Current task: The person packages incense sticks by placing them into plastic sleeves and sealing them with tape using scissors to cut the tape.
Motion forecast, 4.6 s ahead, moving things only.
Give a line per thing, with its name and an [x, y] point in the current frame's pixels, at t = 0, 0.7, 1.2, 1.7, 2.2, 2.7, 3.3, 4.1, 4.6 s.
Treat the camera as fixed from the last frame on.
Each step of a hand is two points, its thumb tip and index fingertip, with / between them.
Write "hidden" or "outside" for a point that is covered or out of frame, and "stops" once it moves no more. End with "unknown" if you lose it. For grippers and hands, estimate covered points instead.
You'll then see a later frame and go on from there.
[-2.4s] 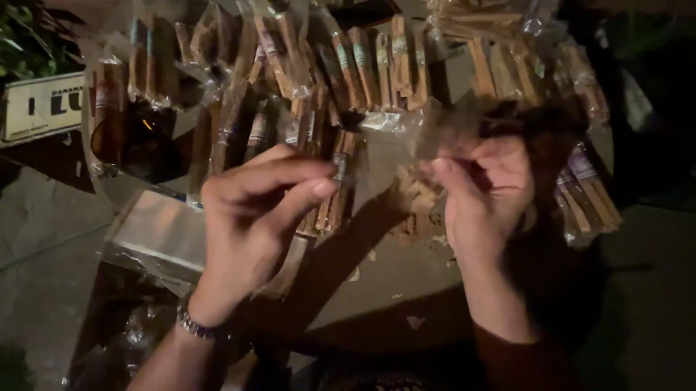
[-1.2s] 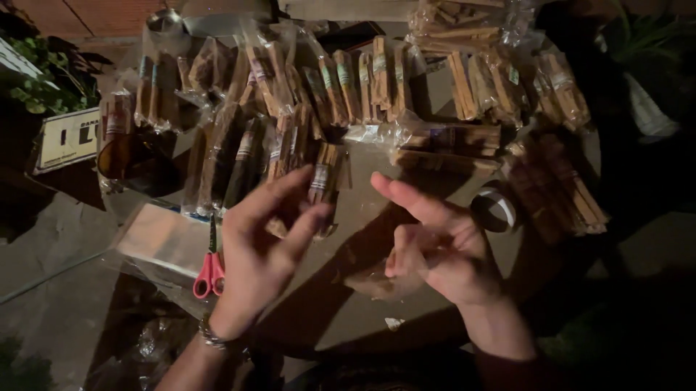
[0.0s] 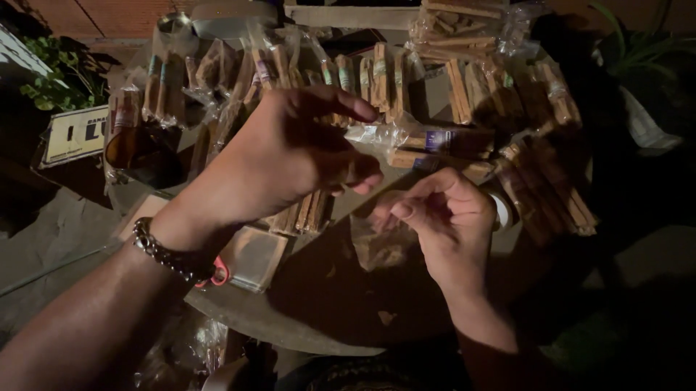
red-label packet of broken incense sticks: [383, 239] [382, 238] [389, 243] [366, 251] [361, 243] [358, 248] [360, 256] [368, 249] [366, 252]
left hand: [368, 171]/[383, 127] [390, 165]/[391, 178] [400, 213]/[410, 194] [374, 140]/[382, 146] [355, 201]/[353, 197] [358, 177]/[356, 178] [379, 216]/[370, 212] [374, 251]/[366, 242] [369, 251]/[360, 244]
right hand: [392, 203]/[404, 203] [390, 200]/[401, 202] [388, 205]/[404, 200] [362, 255]/[363, 241] [360, 243]/[364, 221] [362, 269]/[370, 243] [398, 215]/[388, 207] [373, 202]/[364, 200] [369, 204]/[358, 196]

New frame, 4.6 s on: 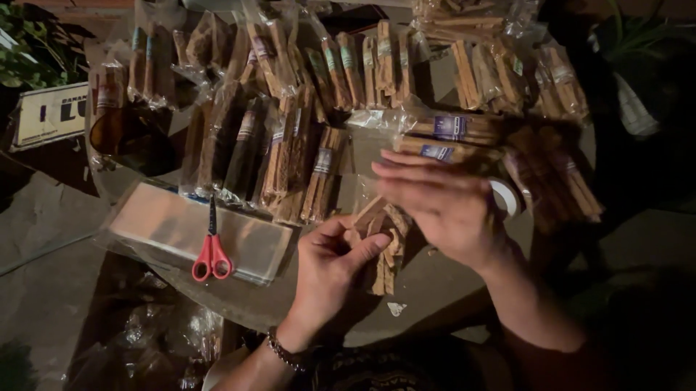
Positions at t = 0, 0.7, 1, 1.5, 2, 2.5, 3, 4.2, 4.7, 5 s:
red-label packet of broken incense sticks: [381, 241] [371, 234] [358, 221] [390, 223] [382, 239] [387, 209] [370, 211] [138, 390] [177, 384] hidden
left hand: [384, 240]/[374, 233] [361, 232]/[372, 207] [333, 216]/[342, 203] [374, 257]/[349, 199] [389, 236]/[392, 241] [407, 232]/[382, 214] [391, 221]/[360, 227] [153, 389]/outside [173, 385]/[165, 378] [143, 381]/[134, 381]
right hand: [385, 192]/[377, 184] [356, 279]/[354, 218] [369, 359]/[376, 285] [407, 250]/[409, 230] [424, 232]/[428, 225] [381, 176]/[387, 158] [364, 176]/[370, 152] unknown

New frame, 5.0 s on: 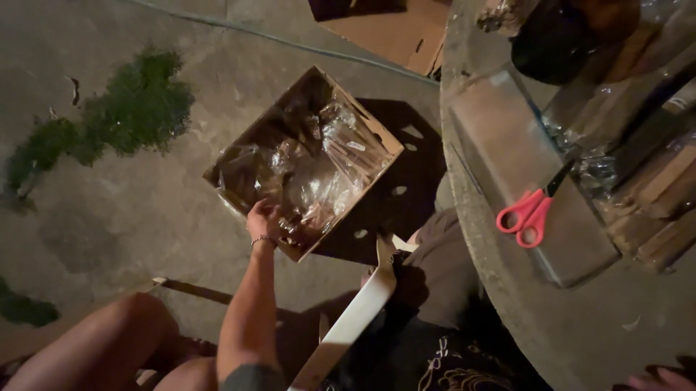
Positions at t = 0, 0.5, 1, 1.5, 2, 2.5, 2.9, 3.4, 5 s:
left hand: [279, 206]/[271, 199] [488, 374]/[483, 367] outside outside outside/[671, 390] outside outside outside outside

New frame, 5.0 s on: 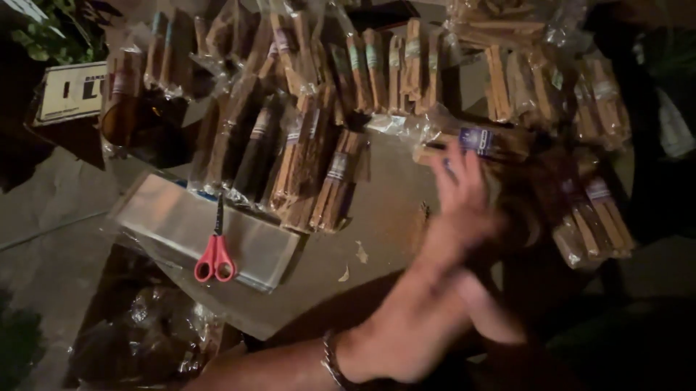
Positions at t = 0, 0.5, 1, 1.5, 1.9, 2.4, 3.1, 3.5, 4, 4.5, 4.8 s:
blue-label incense packet with long clear sleeve: [478, 140] [478, 140] [478, 140] [478, 140] [478, 140] [478, 152] [444, 191] [437, 213] [432, 223] [409, 242] [369, 251]
left hand: [509, 304]/[514, 224] [402, 272]/[420, 237] [324, 346]/[290, 347] [357, 295]/[387, 272] [302, 315]/[310, 307] [341, 271]/[343, 261] [443, 247]/[440, 231] [427, 268]/[431, 253] [421, 282]/[424, 265] [419, 252]/[426, 245] [386, 243]/[389, 243]
right hand: [604, 324]/[472, 240] [478, 307]/[467, 222] [554, 333]/[511, 345] [497, 311]/[473, 327] [457, 189]/[466, 160] [471, 165]/[474, 153] [461, 124]/[458, 115] [490, 101]/[483, 99] [495, 68]/[493, 68] [450, 98]/[446, 108] [457, 165]/[459, 111]

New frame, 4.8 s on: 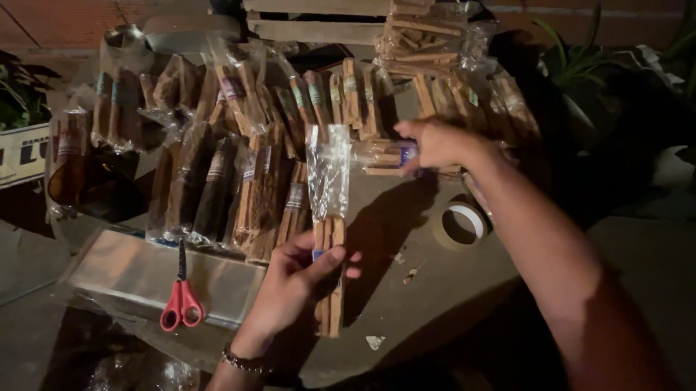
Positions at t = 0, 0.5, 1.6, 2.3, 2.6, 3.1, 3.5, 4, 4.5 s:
blue-label incense packet with long clear sleeve: [328, 264] [318, 262] [334, 246] stops
purple-blue-label incense packet: hidden hidden [359, 158] [334, 162] [324, 162] [329, 170] [319, 163] [311, 163] [309, 164]
blue-label incense packet: hidden hidden hidden [354, 159] [343, 155] [349, 164] [333, 162] [325, 158] [326, 158]
blue-label incense packet with crumpled top: [391, 169] [402, 168] [393, 152] [377, 116] [381, 108] [366, 133] [349, 128] [347, 122] [342, 125]
slim purple-blue-label incense packet: hidden hidden [395, 155] [400, 163] [404, 158] [393, 171] [380, 190] stops
left hand: [342, 253]/[346, 253] [328, 246]/[336, 252] [380, 176]/[366, 156] [361, 169]/[347, 160] [370, 169]/[348, 163] [380, 175]/[355, 170] [365, 167]/[342, 163] [360, 174]/[338, 165] [362, 183]/[336, 167]
right hand: [400, 176]/[395, 129] [413, 181]/[404, 135] [357, 152]/[360, 162] [349, 166]/[372, 176] [367, 152]/[376, 166] [363, 168]/[370, 179] [367, 169]/[362, 176] [367, 170]/[378, 172] [369, 170]/[378, 171]

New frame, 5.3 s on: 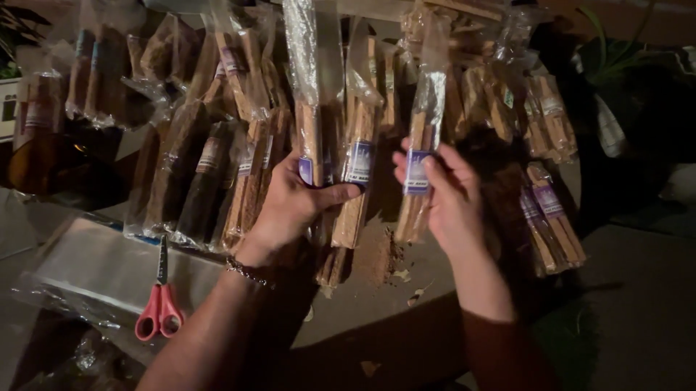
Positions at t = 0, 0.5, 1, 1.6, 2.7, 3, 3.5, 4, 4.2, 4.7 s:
purple-blue-label incense packet: [309, 169] [329, 180] [314, 176] [308, 175] [293, 177] [209, 156] [286, 303] [318, 273] [318, 273] [344, 276]
blue-label incense packet: [329, 168] [344, 177] [343, 170] [347, 169] [471, 123] [525, 120] [452, 154] [443, 141] [434, 143] [420, 171]
blue-label incense packet with crumpled top: [358, 165] [379, 182] [403, 166] [422, 156] [503, 148] [552, 148] [493, 171] [482, 152] [466, 145] [452, 173]
slim purple-blue-label incense packet: [416, 174] [430, 167] hidden hidden [420, 171] [420, 171] [420, 171] [420, 171] [420, 171] hidden
left hand: [369, 193]/[342, 163] [390, 207]/[364, 179] [360, 180]/[343, 186] [351, 186]/[334, 189] [298, 133]/[299, 145] [205, 141]/[200, 142] [287, 274]/[296, 254] [309, 257]/[317, 242] [307, 258]/[315, 243] [341, 271]/[337, 244]
right hand: [425, 164]/[421, 142] [438, 166]/[454, 138] [395, 180]/[397, 160] [419, 167]/[417, 148] [460, 143]/[493, 126] [513, 149]/[542, 122] [462, 183]/[475, 156] [448, 166]/[464, 139] [440, 158]/[452, 132] [376, 226]/[367, 196]

